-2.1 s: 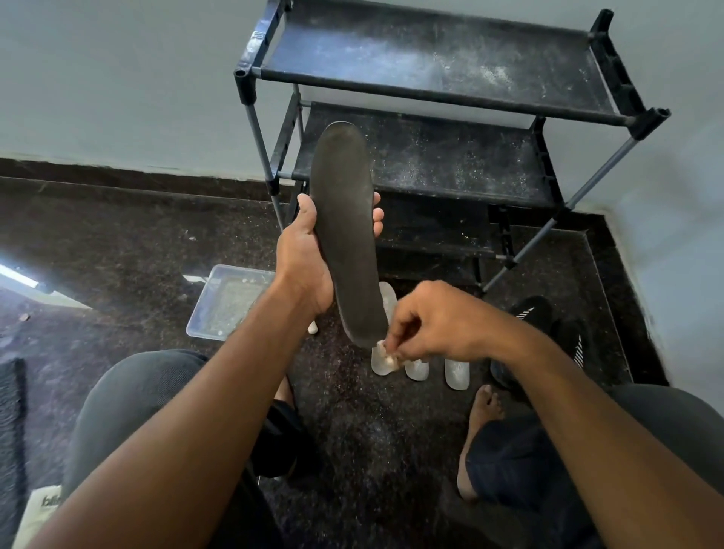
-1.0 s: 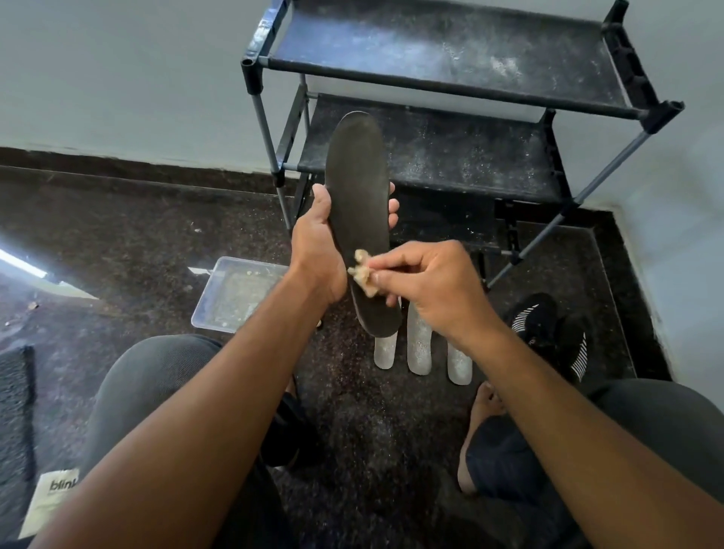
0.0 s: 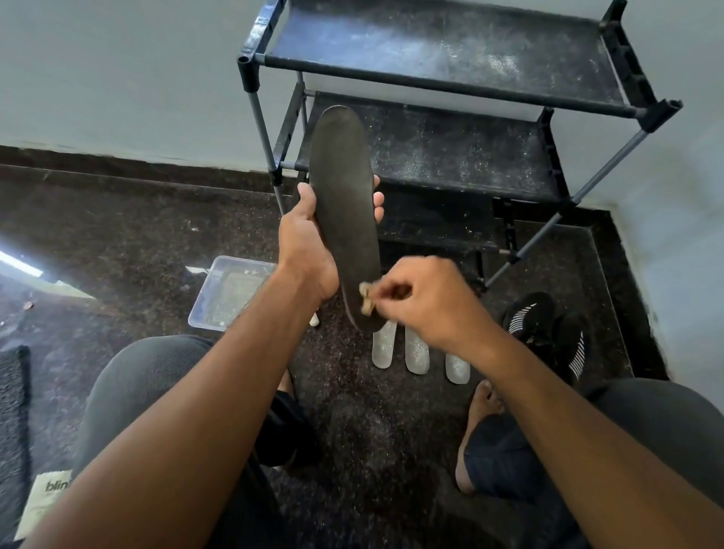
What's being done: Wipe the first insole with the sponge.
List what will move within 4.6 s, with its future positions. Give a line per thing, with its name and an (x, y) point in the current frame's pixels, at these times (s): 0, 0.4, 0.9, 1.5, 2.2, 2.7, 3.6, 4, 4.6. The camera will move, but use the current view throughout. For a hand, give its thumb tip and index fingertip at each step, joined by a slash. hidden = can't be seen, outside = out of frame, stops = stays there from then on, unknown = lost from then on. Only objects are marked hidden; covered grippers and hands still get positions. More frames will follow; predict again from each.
dark insole: (347, 217) (347, 218) (339, 214) (347, 222) (360, 229) (363, 235) (391, 249) (387, 252) (393, 256)
small beige sponge: (366, 298) (388, 278) (374, 282) (378, 345) (406, 255) (402, 269) (383, 261) (377, 301) (393, 248)
left hand: (304, 188)/(358, 191) (301, 188)/(356, 191) (292, 192)/(348, 190) (306, 193)/(363, 193) (318, 194)/(376, 198) (323, 195)/(382, 203) (357, 199)/(409, 216) (352, 202)/(404, 220) (364, 207)/(422, 228)
right hand: (371, 302)/(367, 296) (395, 282)/(394, 277) (384, 285)/(382, 279) (376, 347)/(379, 349) (410, 258)/(410, 254) (410, 274)/(407, 267) (389, 268)/(388, 259) (386, 300)/(381, 294) (400, 252)/(397, 244)

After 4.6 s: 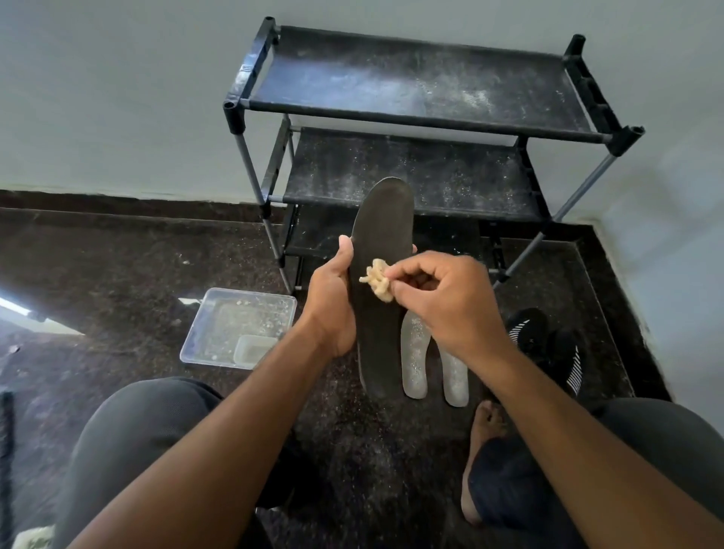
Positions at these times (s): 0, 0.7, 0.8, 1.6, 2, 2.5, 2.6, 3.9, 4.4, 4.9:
dark insole: (380, 286) (351, 264) (344, 261) (351, 265) (352, 264) (349, 266) (361, 272) (337, 258) stops
small beige sponge: (379, 280) (359, 348) (374, 365) (362, 310) (378, 295) (374, 288) (364, 290) (359, 316) (351, 325) (343, 340)
left hand: (350, 239)/(407, 258) (311, 233)/(367, 236) (305, 234)/(361, 234) (309, 232)/(368, 234) (310, 232)/(369, 234) (311, 234)/(369, 237) (322, 235)/(378, 241) (296, 230)/(355, 228) (295, 228)/(354, 226) (292, 229)/(350, 225)
right hand: (386, 284)/(383, 276) (367, 352)/(362, 347) (376, 366)/(375, 365) (368, 316)/(364, 307) (385, 300)/(380, 292) (383, 290)/(375, 278) (374, 293)/(368, 277) (370, 315)/(360, 304) (363, 323)/(350, 318) (349, 339)/(340, 331)

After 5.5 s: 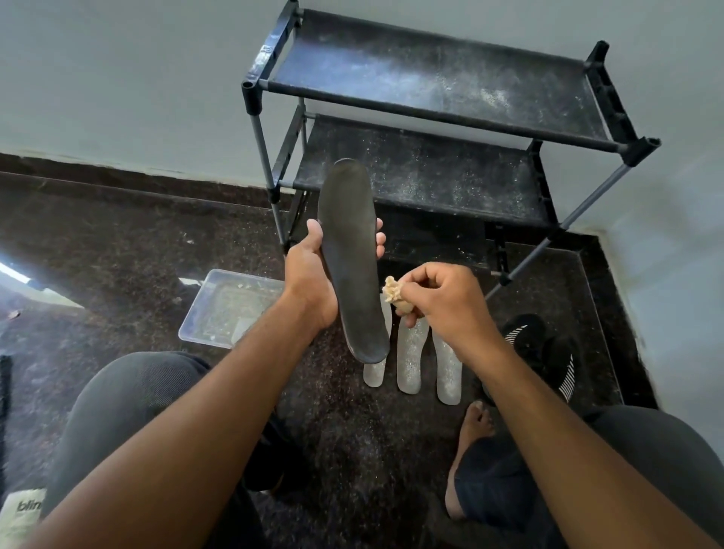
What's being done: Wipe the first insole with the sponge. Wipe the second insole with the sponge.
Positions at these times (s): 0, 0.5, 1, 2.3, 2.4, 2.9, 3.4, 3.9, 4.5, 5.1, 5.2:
dark insole: (351, 259) (358, 346) (350, 351) (337, 354) stops
dusty grey insole: (380, 342) (380, 342) (380, 342) (377, 333) (377, 333) (382, 329) (397, 298) (384, 280) (382, 279) (391, 278) (393, 279)
small beige sponge: (396, 294) hidden hidden hidden hidden hidden hidden hidden (426, 329) (436, 307) (438, 303)
left hand: (313, 225)/(370, 231) (331, 316)/(342, 320) (334, 314)/(335, 321) (366, 331)/(369, 331) (369, 333)/(372, 334) (368, 323)/(374, 327) (372, 273)/(395, 286) (344, 248)/(402, 269) (346, 254)/(398, 269) (355, 253)/(405, 271) (357, 253)/(407, 274)
right hand: (404, 286)/(396, 289) (372, 333)/(388, 349) (363, 335)/(372, 340) (395, 334)/(395, 342) (395, 337)/(397, 340) (393, 339)/(395, 337) (412, 308)/(416, 309) (441, 281)/(437, 285) (431, 326)/(429, 313) (439, 304)/(435, 288) (448, 298)/(432, 284)

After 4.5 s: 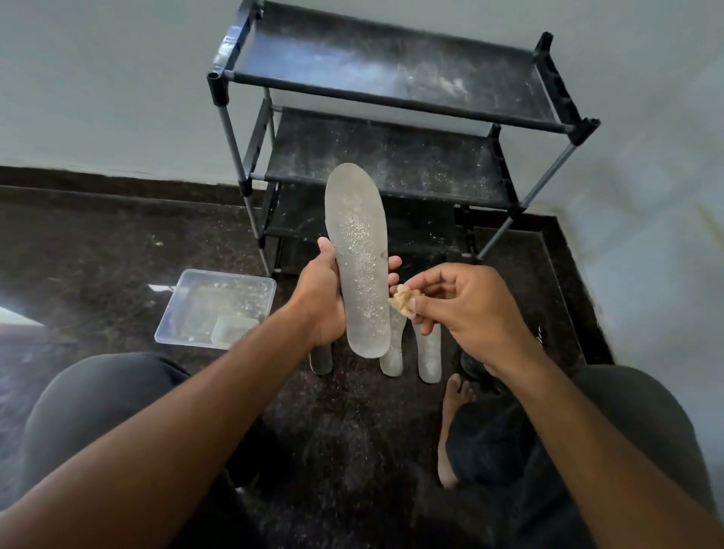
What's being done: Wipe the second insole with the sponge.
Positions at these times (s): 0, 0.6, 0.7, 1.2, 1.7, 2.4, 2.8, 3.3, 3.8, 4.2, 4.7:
dusty grey insole: (360, 259) (368, 257) (370, 258) (374, 255) (374, 252) (365, 241) (362, 236) (364, 236) (360, 240) (364, 237) (382, 244)
small beige sponge: (404, 300) (412, 280) (413, 276) (419, 269) (409, 269) (387, 296) (374, 317) (375, 300) (355, 340) (362, 303) (365, 275)
left hand: (324, 238)/(374, 250) (332, 236)/(380, 251) (334, 235)/(383, 254) (339, 231)/(394, 255) (339, 228)/(387, 250) (327, 225)/(385, 246) (324, 221)/(384, 243) (327, 222)/(385, 241) (322, 221)/(377, 240) (328, 222)/(382, 241) (345, 230)/(395, 248)
right hand: (408, 297)/(405, 285) (414, 276)/(409, 262) (422, 271)/(406, 259) (422, 267)/(418, 257) (415, 270)/(409, 257) (393, 300)/(392, 297) (380, 315)/(382, 314) (376, 305)/(375, 299) (358, 339)/(357, 333) (367, 304)/(365, 297) (371, 277)/(371, 279)

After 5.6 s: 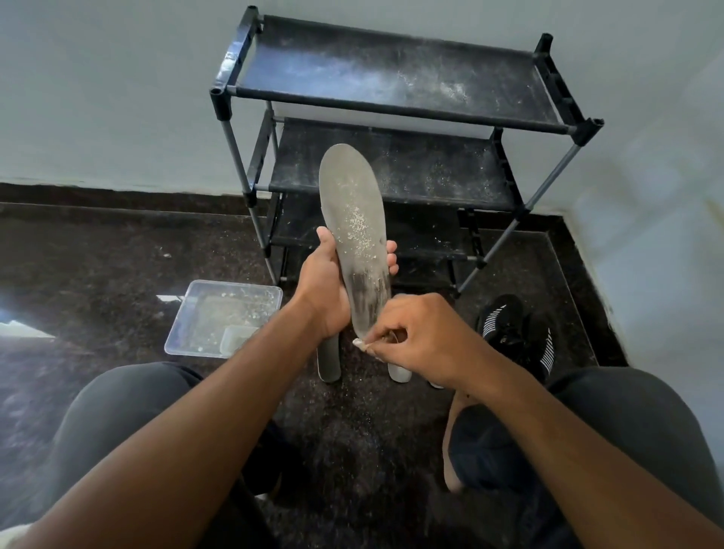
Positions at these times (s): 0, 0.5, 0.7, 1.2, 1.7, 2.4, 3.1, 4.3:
dusty grey insole: (359, 246) (366, 244) (357, 242) (365, 241) (371, 250) (391, 262) (379, 255) (370, 246)
small beige sponge: (360, 343) (360, 312) (369, 335) (368, 320) (366, 300) (375, 277) (373, 296) (362, 317)
left hand: (325, 230)/(384, 245) (332, 230)/(390, 247) (323, 231)/(382, 245) (330, 230)/(388, 248) (337, 229)/(389, 250) (360, 239)/(406, 257) (347, 236)/(398, 252) (337, 228)/(392, 250)
right hand: (362, 341)/(366, 339) (360, 319)/(362, 316) (372, 339)/(373, 336) (366, 323)/(370, 324) (370, 304)/(370, 303) (389, 277)/(387, 272) (383, 295)/(377, 291) (359, 318)/(366, 323)

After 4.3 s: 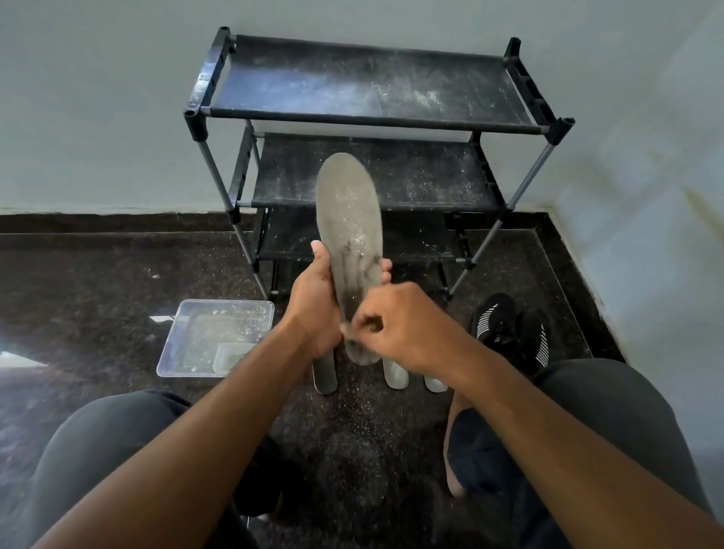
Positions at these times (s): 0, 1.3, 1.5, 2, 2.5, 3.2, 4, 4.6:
dusty grey insole: (353, 257) (369, 275) (367, 282) (382, 286) (384, 288) (366, 265) (384, 290) (391, 299)
small beige sponge: (347, 329) (367, 286) (360, 298) (396, 255) (389, 264) (376, 310) (370, 310) (389, 257)
left hand: (318, 242)/(375, 260) (333, 251)/(385, 269) (334, 254)/(384, 275) (349, 255)/(398, 281) (356, 256)/(404, 278) (329, 244)/(381, 261) (356, 257)/(406, 277) (367, 263)/(408, 284)
right hand: (345, 331)/(352, 335) (368, 297)/(363, 283) (357, 316)/(349, 299) (406, 259)/(399, 239) (391, 267)/(392, 277) (374, 318)/(375, 324) (375, 307)/(368, 308) (390, 263)/(386, 261)

